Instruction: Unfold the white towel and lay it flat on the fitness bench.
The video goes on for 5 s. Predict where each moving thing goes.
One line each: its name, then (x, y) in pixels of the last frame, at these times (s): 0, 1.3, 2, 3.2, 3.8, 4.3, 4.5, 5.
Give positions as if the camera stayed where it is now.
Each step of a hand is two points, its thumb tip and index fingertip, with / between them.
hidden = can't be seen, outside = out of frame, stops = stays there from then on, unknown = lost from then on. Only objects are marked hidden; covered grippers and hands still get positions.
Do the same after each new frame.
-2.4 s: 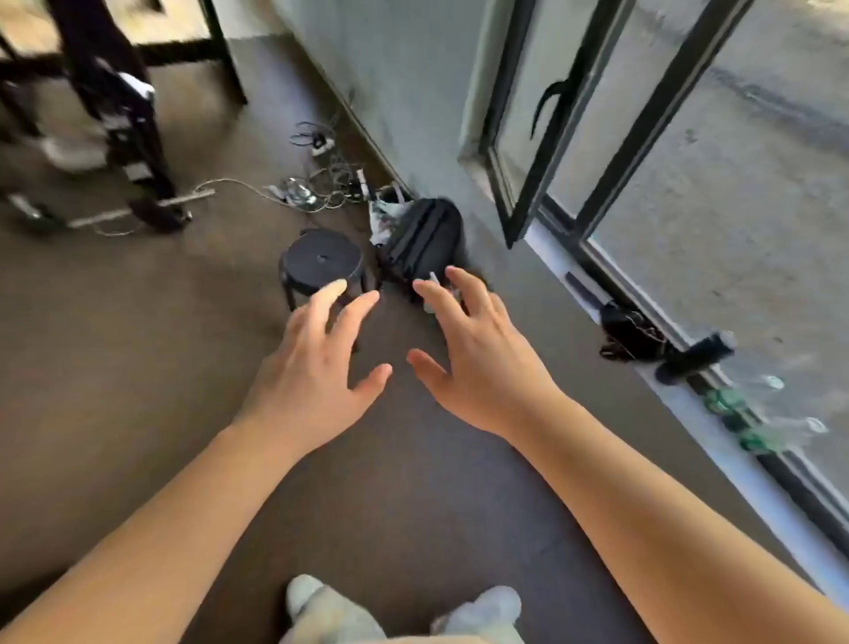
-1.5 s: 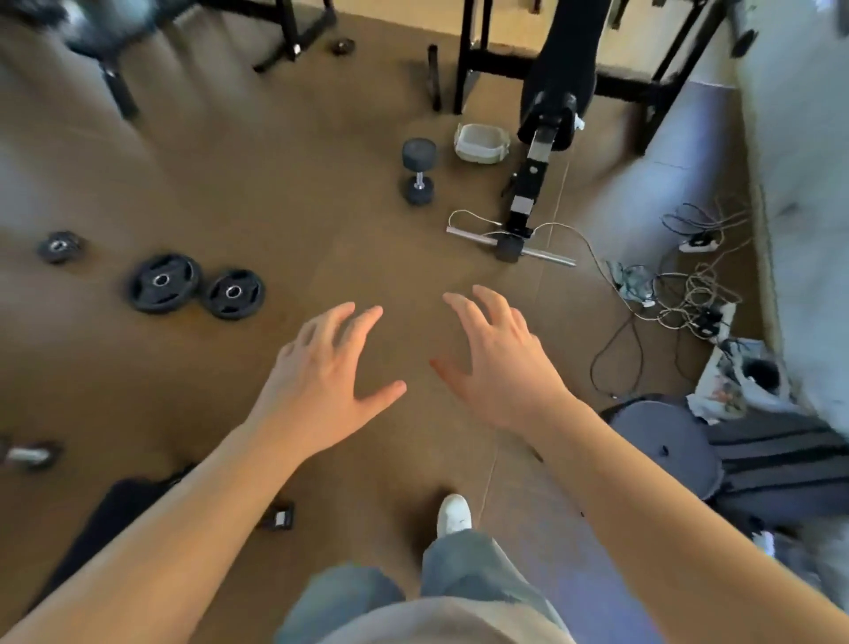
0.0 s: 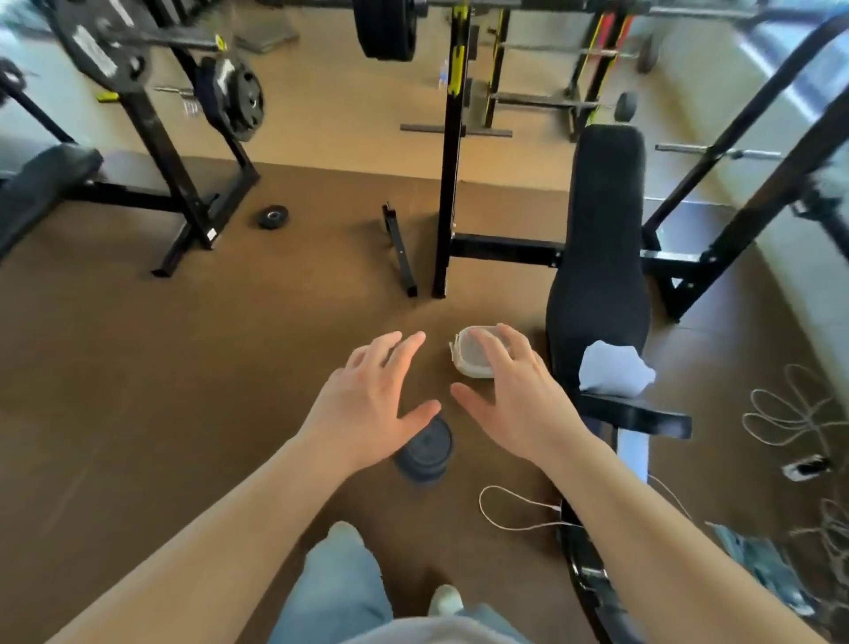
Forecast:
white towel: (616, 369) (616, 369) (616, 369) (616, 369) (601, 373) (607, 383) (606, 384) (604, 372)
left hand: (438, 396)/(417, 321) (625, 249)/(642, 222) (568, 293)/(580, 273) (549, 322)/(564, 299) (592, 337)/(609, 325) (599, 353)/(613, 339) (589, 357)/(609, 344) (606, 353)/(620, 332)
right hand: (453, 385)/(474, 326) (639, 242)/(666, 241) (578, 285)/(596, 278) (562, 316)/(585, 304) (606, 337)/(628, 333) (600, 347)/(631, 345) (603, 342)/(629, 346) (631, 343)/(630, 337)

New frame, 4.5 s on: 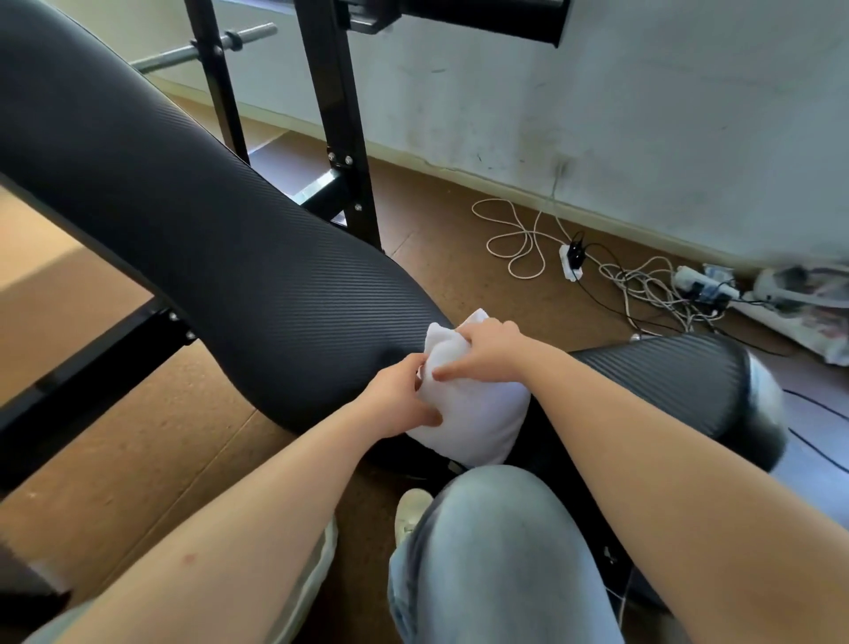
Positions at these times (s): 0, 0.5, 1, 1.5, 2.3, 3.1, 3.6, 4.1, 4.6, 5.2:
white towel: (475, 402) (464, 399) (457, 410) (463, 387) (470, 397) (441, 392) (447, 403) (491, 390) (471, 388) (480, 390)
grey cloth: hidden hidden hidden (444, 491) (425, 476) (416, 460) (475, 455) (453, 475) (438, 496) (420, 504)
left hand: (442, 417)/(426, 358) (465, 386)/(424, 327) (466, 393)/(434, 380) (438, 369)/(409, 374) (456, 392)/(472, 365) (421, 365)/(408, 309) (416, 355)/(444, 372) (488, 399)/(490, 366) (431, 353)/(444, 347) (434, 367)/(438, 357)
right hand: (433, 373)/(453, 330) (477, 327)/(469, 322) (491, 383)/(482, 362) (492, 340)/(493, 347) (465, 376)/(459, 379) (479, 404)/(427, 346) (441, 403)/(435, 394) (493, 364)/(486, 364) (488, 390)/(473, 359) (497, 333)/(479, 324)

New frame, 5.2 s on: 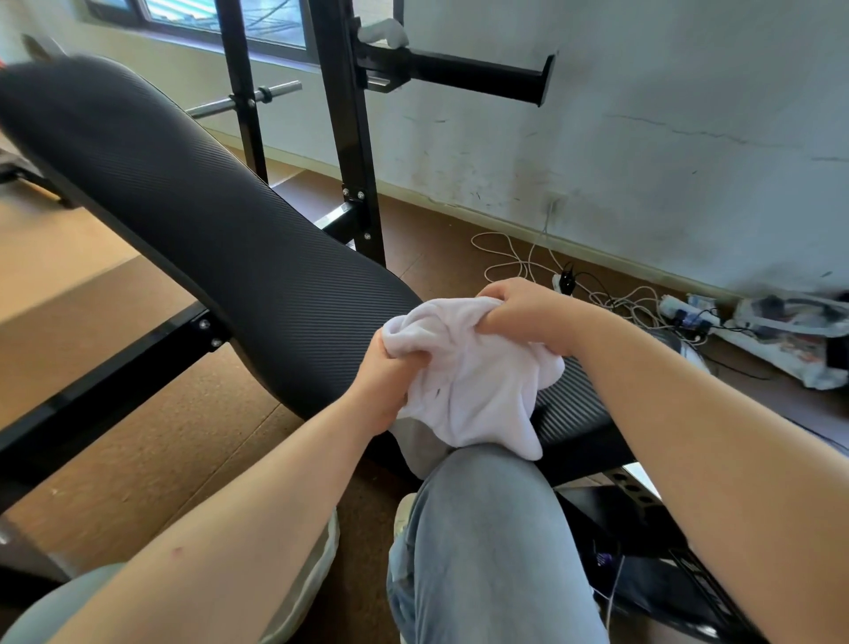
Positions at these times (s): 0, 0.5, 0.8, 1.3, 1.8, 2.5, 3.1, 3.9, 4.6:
white towel: (471, 378) (437, 401) (455, 417) (444, 393) (368, 391) (305, 400) (297, 393) (309, 371) (284, 308)
grey cloth: (419, 447) (421, 450) (430, 435) (443, 411) (455, 390) stops
left hand: (432, 351)/(436, 345) (389, 373)/(389, 378) (323, 380)/(363, 367) (378, 385)/(379, 384) (311, 322)/(315, 309) (216, 327)/(197, 343) (240, 324)/(217, 284) (154, 322)/(123, 337) outside
right hand: (483, 325)/(469, 318) (422, 360)/(412, 335) (467, 391)/(462, 372) (449, 352)/(449, 331) (345, 347)/(338, 291) (288, 311)/(268, 293) (228, 298)/(224, 304) (356, 168)/(342, 180) outside

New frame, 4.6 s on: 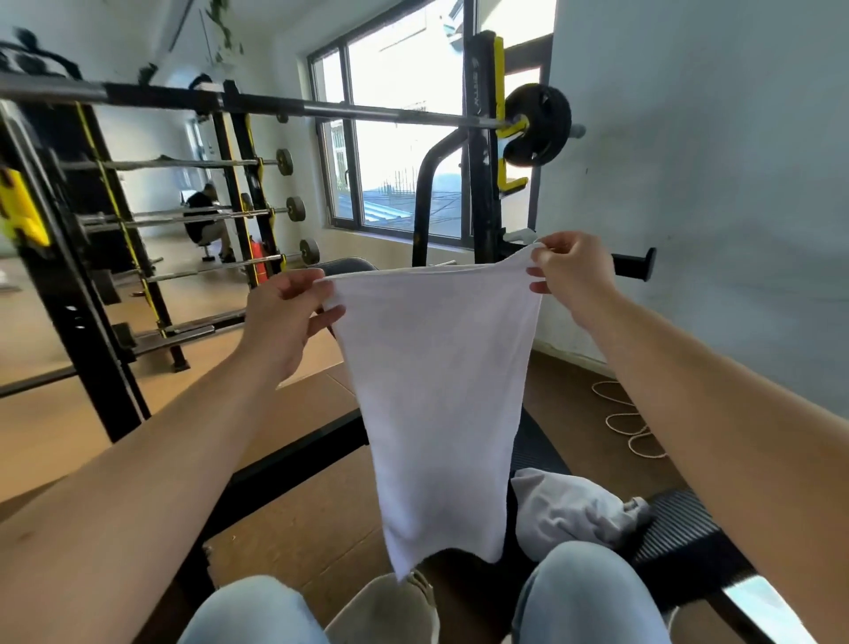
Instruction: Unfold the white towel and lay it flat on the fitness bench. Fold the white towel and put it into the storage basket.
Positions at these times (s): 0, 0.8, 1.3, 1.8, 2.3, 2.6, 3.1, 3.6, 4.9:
white towel: (440, 405) (446, 386) (434, 423) (426, 408) (423, 404) (424, 408) (424, 408) (424, 408) (403, 385)
left hand: (329, 286)/(325, 277) (354, 263)/(348, 265) (348, 306)/(341, 307) (329, 297)/(324, 298) (354, 310)/(352, 305) (361, 317)/(333, 297) (367, 317)/(350, 298) (407, 360)/(397, 342) (464, 487)/(457, 471)
right hand: (537, 245)/(535, 240) (496, 233)/(488, 228) (443, 295)/(451, 273) (410, 297)/(419, 272) (388, 302)/(393, 284) (378, 306)/(393, 282) (412, 312)/(426, 298) (454, 373)/(456, 355) (545, 422)/(539, 418)

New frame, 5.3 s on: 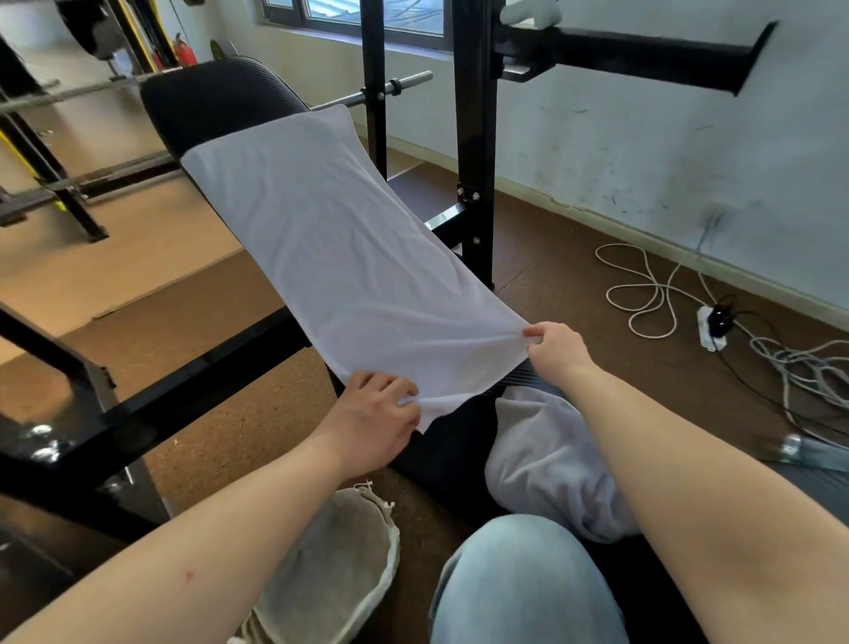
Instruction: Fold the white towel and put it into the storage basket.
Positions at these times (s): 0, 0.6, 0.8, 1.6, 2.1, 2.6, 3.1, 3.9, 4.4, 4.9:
white towel: (352, 266) (352, 267) (351, 266) (378, 262) (364, 251) (370, 263) (359, 223) (361, 255) (332, 354) (320, 450)
left hand: (406, 429)/(405, 426) (356, 356)/(360, 362) (324, 323)/(330, 331) (223, 184)/(231, 191) (178, 138)/(186, 149) (208, 166)/(203, 161) (158, 103)/(163, 105) (91, 146)/(91, 138) (45, 338)/(53, 334) (150, 454)/(149, 445)
right hand: (543, 346)/(527, 331) (539, 308)/(528, 303) (513, 263)/(504, 261) (422, 135)/(420, 143) (361, 89)/(362, 95) (347, 122)/(347, 124) (372, 58)/(373, 46) (437, 78)/(430, 75) (393, 263)/(386, 268) (320, 410)/(316, 409)

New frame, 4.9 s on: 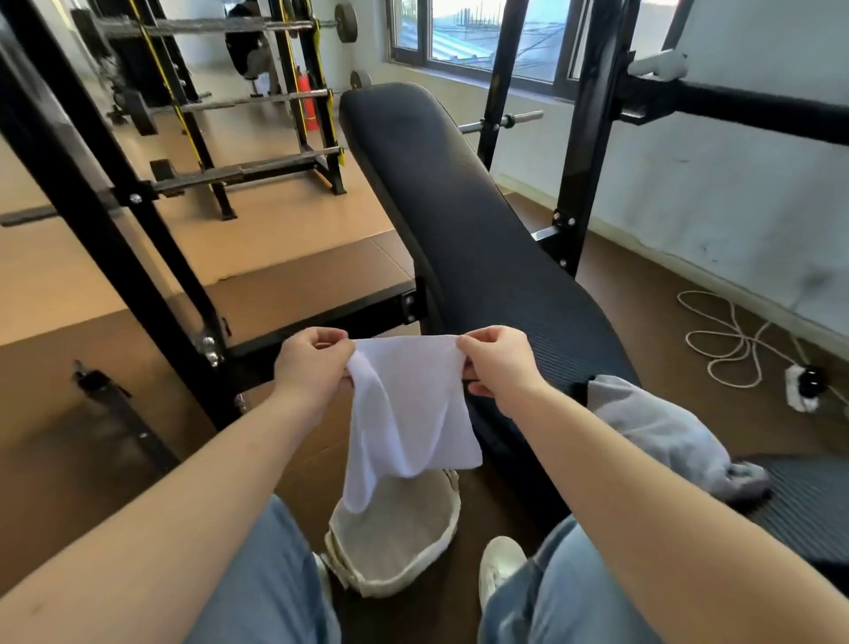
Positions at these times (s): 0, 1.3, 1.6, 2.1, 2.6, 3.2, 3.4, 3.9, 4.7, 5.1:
white towel: (409, 409) (422, 414) (421, 414) (407, 407) (414, 400) (421, 391) (417, 387) (413, 405) (417, 397) (418, 398)
left hand: (345, 341)/(347, 333) (393, 365)/(388, 350) (382, 398)/(384, 376) (357, 368)/(374, 364) (386, 390)/(386, 382) (378, 362)/(381, 356) (395, 381)/(390, 340) (383, 383)/(387, 369) (377, 356)/(388, 344) (393, 375)/(401, 357)
right hand: (462, 340)/(458, 340) (430, 369)/(423, 358) (435, 366)/(425, 358) (447, 366)/(436, 358) (455, 360)/(448, 358) (459, 344)/(462, 339) (442, 368)/(443, 341) (446, 375)/(443, 372) (456, 349)/(451, 343) (447, 368)/(437, 342)

